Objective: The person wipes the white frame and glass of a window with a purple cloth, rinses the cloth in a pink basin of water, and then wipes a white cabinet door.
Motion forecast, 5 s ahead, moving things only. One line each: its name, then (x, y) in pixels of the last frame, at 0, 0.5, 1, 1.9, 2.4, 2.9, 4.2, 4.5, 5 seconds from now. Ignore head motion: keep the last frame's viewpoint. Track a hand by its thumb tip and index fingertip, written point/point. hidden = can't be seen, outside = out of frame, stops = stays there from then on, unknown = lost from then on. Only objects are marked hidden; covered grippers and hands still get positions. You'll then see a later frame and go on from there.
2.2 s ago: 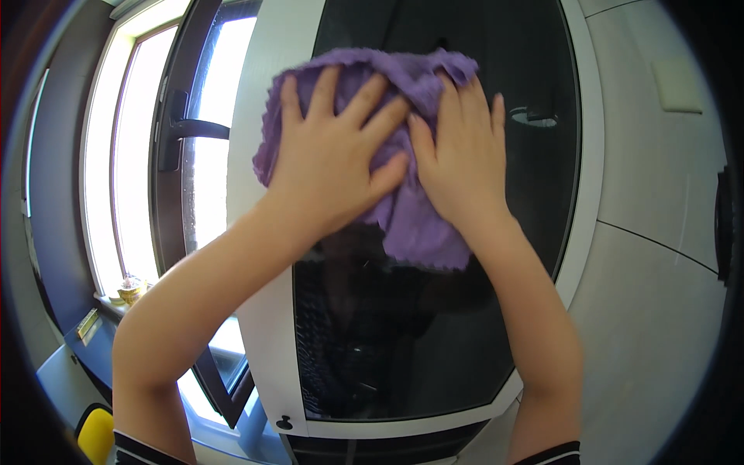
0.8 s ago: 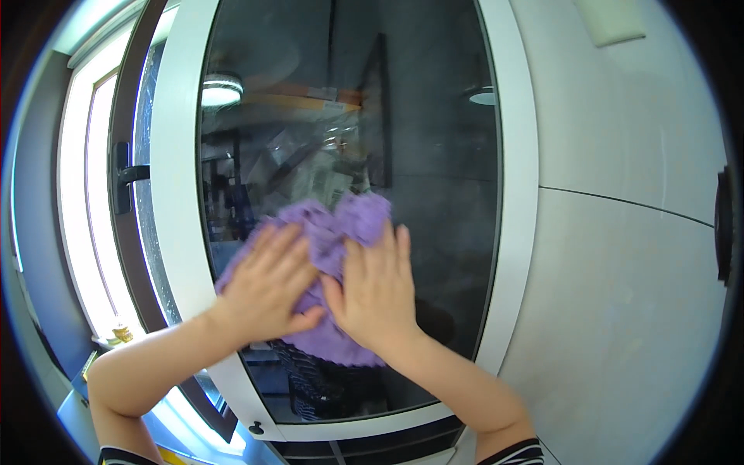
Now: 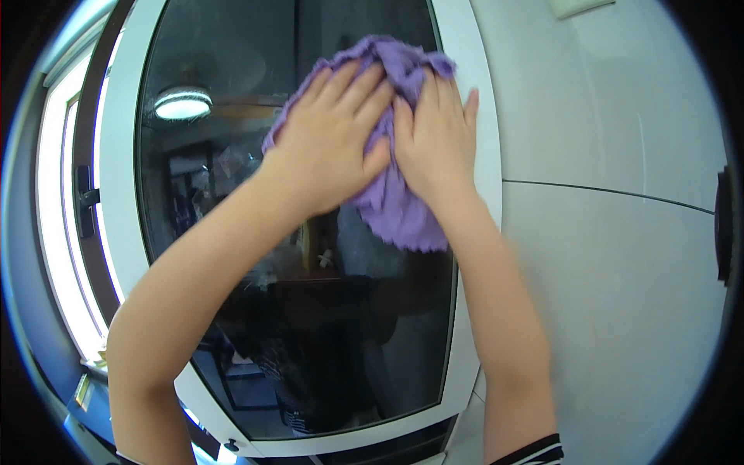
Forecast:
purple cloth: (384, 137) (385, 295) (395, 103) (455, 178) (457, 274) (466, 217) (448, 325) (449, 311) (466, 332)
left hand: (374, 141)/(381, 84) (373, 322)/(392, 267) (391, 100)/(390, 51) (454, 193)/(468, 130) (450, 292)/(475, 239) (465, 227)/(486, 175) (441, 342)/(467, 302) (442, 334)/(470, 287) (463, 347)/(488, 309)
right hand: (391, 107)/(420, 74) (394, 286)/(426, 251) (401, 71)/(440, 45) (472, 155)/(493, 138) (466, 264)/(499, 230) (472, 204)/(499, 179) (453, 324)/(479, 290) (455, 310)/(484, 281) (466, 327)/(495, 293)

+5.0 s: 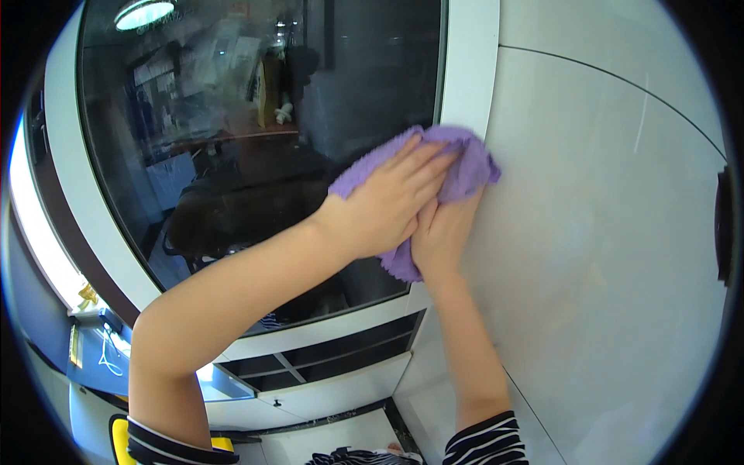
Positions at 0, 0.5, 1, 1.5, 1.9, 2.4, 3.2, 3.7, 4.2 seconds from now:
purple cloth: (421, 192) (406, 265) (411, 206) (399, 265) (409, 246) (399, 303) (351, 321) (325, 328) (247, 355)
left hand: (417, 208)/(445, 167) (395, 272)/(421, 244) (402, 231)/(422, 196) (386, 274)/(409, 246) (402, 265)/(419, 233) (381, 319)/(403, 295) (336, 344)/(345, 322) (317, 352)/(323, 331) (254, 370)/(250, 354)
right hand: (422, 189)/(455, 156) (401, 264)/(424, 236) (410, 204)/(435, 173) (406, 255)/(425, 226) (411, 244)/(431, 213) (393, 306)/(407, 285) (359, 331)/(367, 305) (327, 345)/(331, 316) (262, 368)/(254, 346)

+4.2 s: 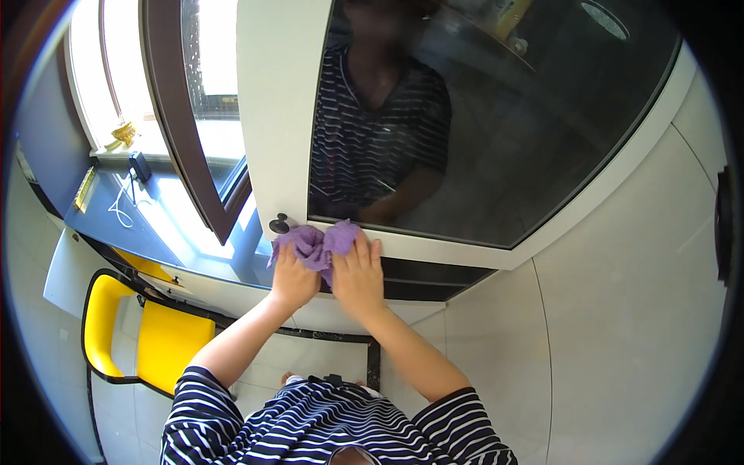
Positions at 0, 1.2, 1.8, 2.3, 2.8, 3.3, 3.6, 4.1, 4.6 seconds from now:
purple cloth: (316, 249) (301, 245) (296, 217) (297, 256) (289, 244) (290, 223) (304, 257) (317, 212) (302, 271)
left hand: (314, 267)/(320, 248) (286, 257)/(290, 234) (268, 227)/(286, 219) (273, 271)/(277, 256) (295, 286)/(294, 264) (309, 264)/(302, 234) (316, 294)/(308, 267) (335, 293)/(306, 251) (235, 221)/(220, 189)
right hand: (329, 268)/(333, 242) (315, 265)/(310, 244) (296, 265)/(306, 238) (308, 272)/(315, 245) (306, 228)/(281, 207) (312, 211)/(284, 189) (332, 235)/(309, 218) (357, 169)/(320, 138) (362, 213)/(366, 193)

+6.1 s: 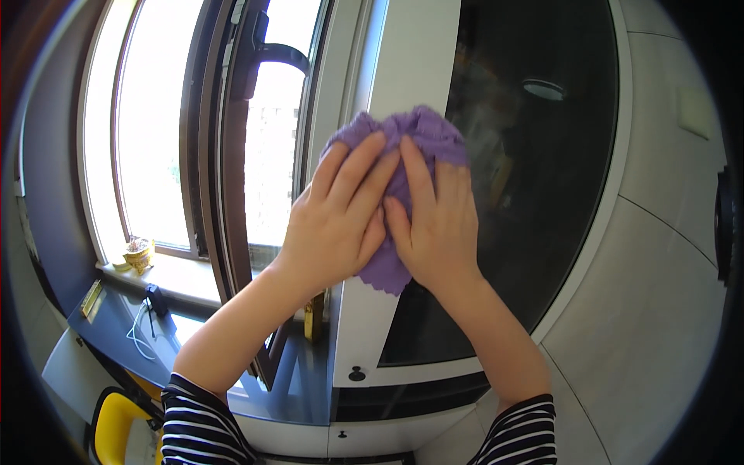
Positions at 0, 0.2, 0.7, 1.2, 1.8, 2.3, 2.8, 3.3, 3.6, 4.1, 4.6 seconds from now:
purple cloth: (395, 186) (389, 209) (406, 131) (389, 197) (400, 96) (407, 84) (381, 237) (404, 234) (471, 117) (460, 235) (552, 144)
left hand: (368, 215)/(385, 163) (368, 237)/(374, 188) (381, 154)/(390, 93) (358, 203)/(374, 159) (371, 112)/(393, 55) (379, 89)/(403, 39) (360, 267)/(367, 226) (382, 266)/(397, 215) (455, 138)/(477, 82) (440, 265)/(449, 213) (537, 153)/(556, 114)
right hand: (386, 204)/(399, 147) (381, 228)/(392, 172) (397, 139)/(405, 82) (388, 197)/(397, 148) (404, 84)/(410, 39) (408, 72)/(413, 27) (382, 251)/(379, 208) (397, 249)/(406, 199) (468, 116)/(482, 69) (458, 249)/(468, 203) (546, 143)/(564, 114)

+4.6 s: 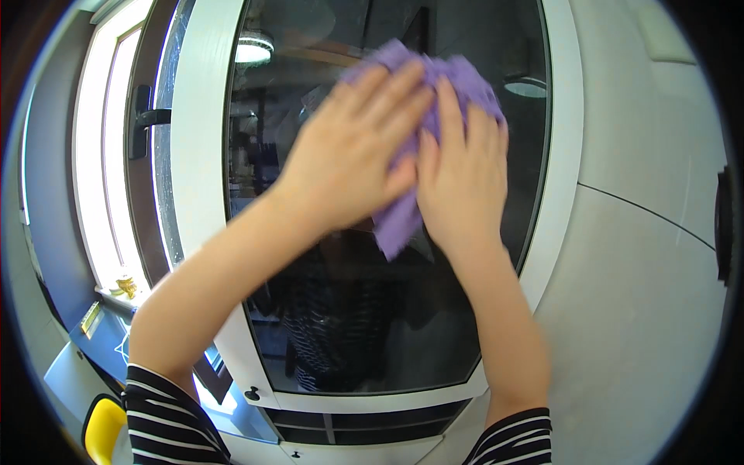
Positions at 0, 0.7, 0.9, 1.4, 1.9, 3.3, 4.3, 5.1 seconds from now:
purple cloth: (421, 134) (375, 42) (479, 67) (373, 201) (317, 15) (535, 165) (475, 353) (472, 364)
left hand: (395, 152)/(414, 91) (366, 49)/outside (465, 69)/(480, 28) (351, 229)/(368, 163) (303, 19)/outside (526, 172)/(548, 140) (448, 370)/(479, 347) (451, 382)/(473, 362)
right hand: (415, 136)/(435, 86) (381, 40)/outside (476, 68)/(500, 38) (366, 219)/(389, 159) (320, 5)/outside (532, 167)/(558, 144) (457, 362)/(485, 346) (455, 375)/(479, 360)

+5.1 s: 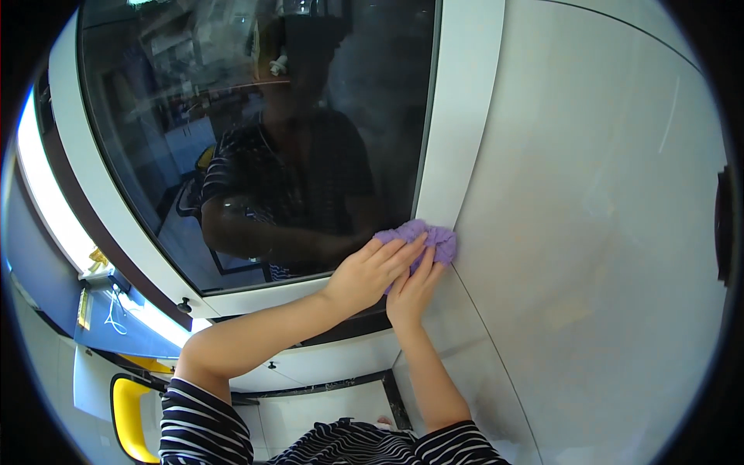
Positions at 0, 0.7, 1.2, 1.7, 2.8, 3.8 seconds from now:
purple cloth: (416, 248) (341, 280) (371, 261) (384, 265) (386, 279) (274, 303)
left hand: (392, 270)/(415, 246) (318, 309)/(334, 284) (342, 298)/(358, 270) (358, 300)/(379, 274) (354, 309)/(373, 288) (252, 334)/(255, 312)
right hand: (399, 261)/(426, 243) (325, 299)/(345, 277) (355, 275)/(376, 256) (369, 277)/(391, 256) (358, 291)/(387, 274) (273, 321)/(265, 305)

